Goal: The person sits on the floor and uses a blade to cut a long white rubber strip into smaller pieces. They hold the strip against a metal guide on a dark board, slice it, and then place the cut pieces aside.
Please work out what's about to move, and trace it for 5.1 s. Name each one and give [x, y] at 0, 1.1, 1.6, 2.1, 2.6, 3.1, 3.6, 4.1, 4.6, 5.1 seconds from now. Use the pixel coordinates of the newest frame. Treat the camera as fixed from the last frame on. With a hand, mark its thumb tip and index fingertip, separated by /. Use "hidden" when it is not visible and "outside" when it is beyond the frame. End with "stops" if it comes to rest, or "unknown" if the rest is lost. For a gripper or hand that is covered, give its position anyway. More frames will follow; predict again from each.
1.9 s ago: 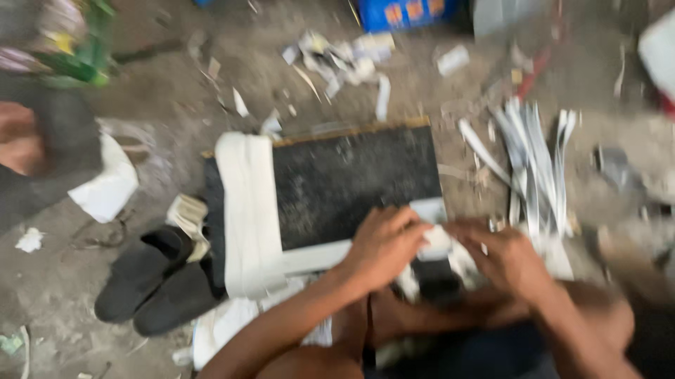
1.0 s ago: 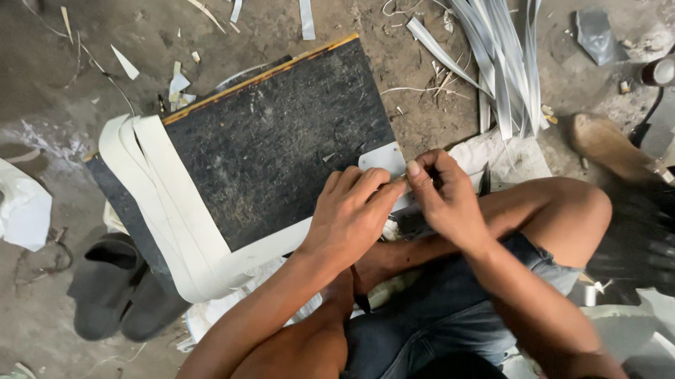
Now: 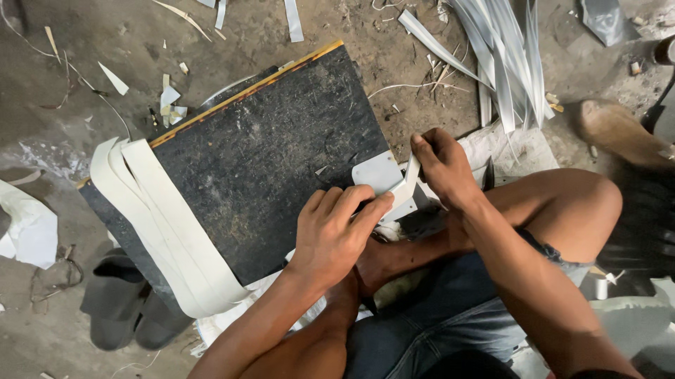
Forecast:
white rubber strip: [399, 195] hidden hidden hidden [397, 190] [376, 203] [315, 231] [319, 229] [322, 236] [319, 238]
left hand: [375, 210]/[386, 196] [404, 206]/[410, 187] unknown
right hand: [414, 137]/[416, 152] [426, 101]/[444, 83] unknown

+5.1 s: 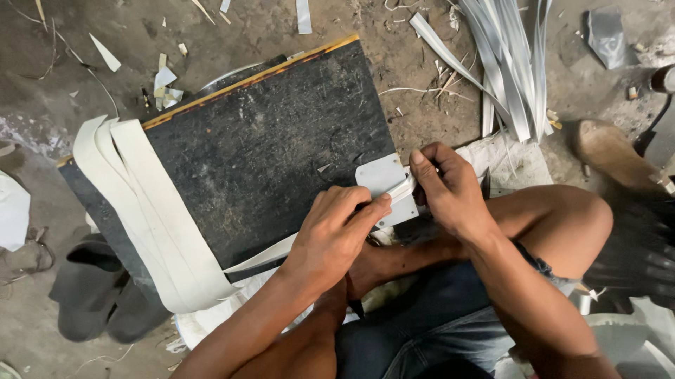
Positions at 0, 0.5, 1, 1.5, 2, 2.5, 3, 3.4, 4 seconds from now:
white rubber strip: [287, 246] [394, 193] [405, 185] [417, 165] [454, 138] [519, 97] hidden hidden hidden
white rubber strip: hidden hidden hidden hidden hidden hidden hidden [179, 189] [267, 253]
left hand: [375, 217]/[387, 198] [385, 211]/[392, 193] [388, 206]/[397, 188] [394, 206]/[403, 186] [403, 203]/[422, 185] [390, 231]/[402, 210] [156, 201]/[87, 189] [189, 203]/[166, 184] [374, 235]/[373, 205]
right hand: [415, 156]/[413, 170] [419, 139]/[421, 155] [434, 117]/[435, 133] [450, 105]/[456, 110] [507, 77]/[519, 77] outside [520, 145]/[536, 125] [521, 176]/[526, 176] [404, 217]/[395, 191]

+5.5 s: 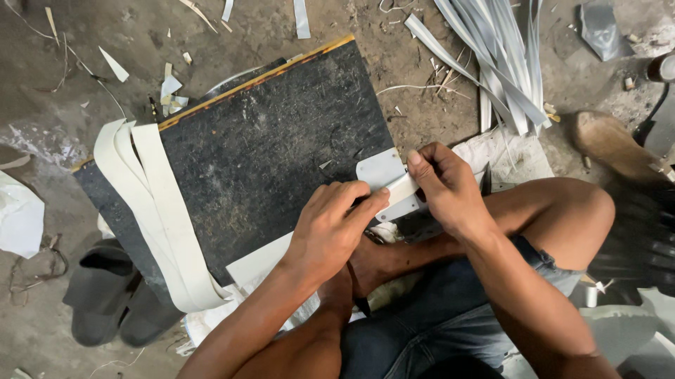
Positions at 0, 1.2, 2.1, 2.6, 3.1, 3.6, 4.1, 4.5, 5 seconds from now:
white rubber strip: [276, 253] [414, 177] [497, 129] [364, 201] [276, 240] [280, 230] [291, 234] [286, 237] [281, 239]
left hand: [367, 213]/[385, 194] [385, 208]/[402, 184] [410, 216]/[414, 198] [337, 229]/[360, 179] [375, 229]/[368, 196] [373, 228]/[381, 208] [376, 217]/[384, 196] [370, 218]/[379, 204] [364, 217]/[377, 202]
right hand: [412, 156]/[413, 169] [447, 115]/[451, 122] [625, 112]/[630, 119] [381, 316]/[386, 301] [404, 203]/[394, 183] [433, 203]/[403, 193] [420, 179]/[417, 166] [408, 160]/[407, 170] [408, 157]/[407, 168]

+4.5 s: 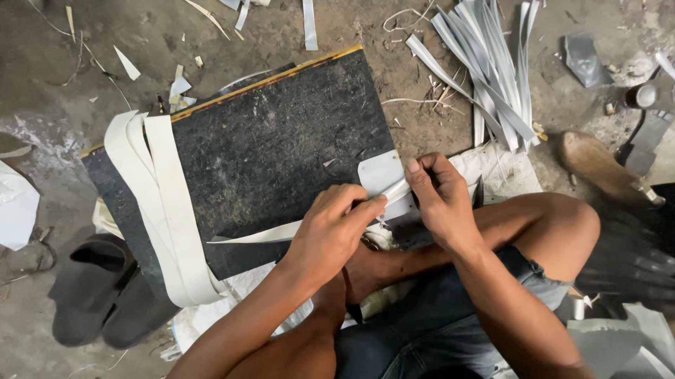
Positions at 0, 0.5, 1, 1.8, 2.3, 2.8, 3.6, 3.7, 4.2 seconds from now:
white rubber strip: [293, 231] [288, 233] [392, 194] [403, 183] [412, 166] [438, 150] [572, 66] hidden hidden
white rubber strip: hidden hidden hidden hidden hidden hidden [207, 267] [204, 270] [274, 221]
left hand: [375, 214]/[385, 200] [370, 213]/[383, 198] [380, 207]/[386, 192] [386, 202]/[396, 188] [397, 199]/[405, 184] [408, 201]/[424, 181] [203, 194]/[162, 173] [194, 201]/[145, 183] [264, 219]/[262, 199]
right hand: [412, 163]/[410, 173] [410, 160]/[409, 171] [412, 149]/[413, 162] [424, 132]/[427, 140] [431, 118]/[438, 120] [474, 101]/[484, 98] [624, 100]/[615, 104] [553, 134]/[555, 132] [495, 172]/[499, 167]

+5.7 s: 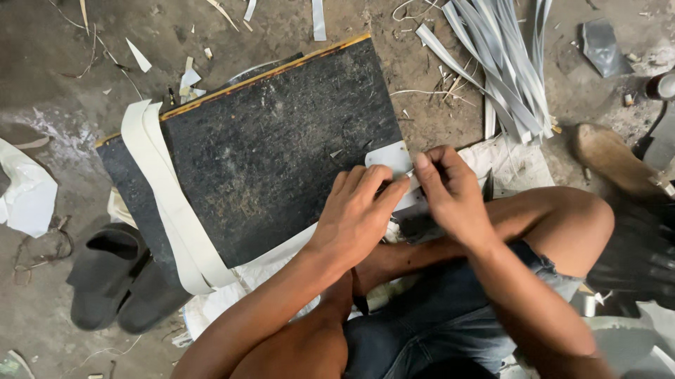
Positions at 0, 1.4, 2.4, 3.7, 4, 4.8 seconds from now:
white rubber strip: [297, 244] [415, 180] [494, 120] [289, 199] [303, 195] [305, 199]
left hand: [386, 201]/[404, 180] [391, 195]/[405, 179] [415, 202]/[419, 186] [387, 209]/[381, 175] [393, 205]/[396, 178] [382, 206]/[393, 185]
right hand: [421, 161]/[423, 169] [436, 124]/[443, 133] [626, 47]/[622, 47] [419, 189]/[414, 167] [422, 192]/[415, 173] [449, 192]/[431, 164]

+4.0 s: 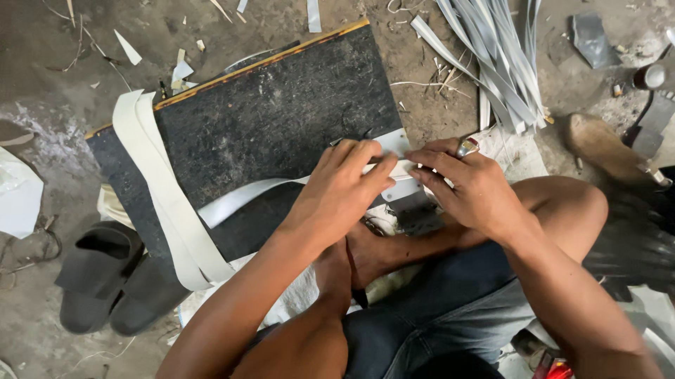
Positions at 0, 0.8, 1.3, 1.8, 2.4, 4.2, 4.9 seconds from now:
white rubber strip: [299, 181] [301, 185] [296, 209] [291, 213] [294, 206] [366, 159] [421, 163]
left hand: [391, 188]/[394, 162] [380, 190]/[391, 169] [379, 188]/[392, 163] [381, 183]/[394, 163] [400, 176]/[404, 161] [397, 159]/[406, 145] [417, 172]/[422, 156]
right hand: [419, 176]/[413, 157] [445, 175]/[427, 147] [413, 140]/[415, 153] [416, 137]/[414, 150] [418, 133]/[417, 145] [347, 118]/[348, 123] [435, 141]/[432, 148]

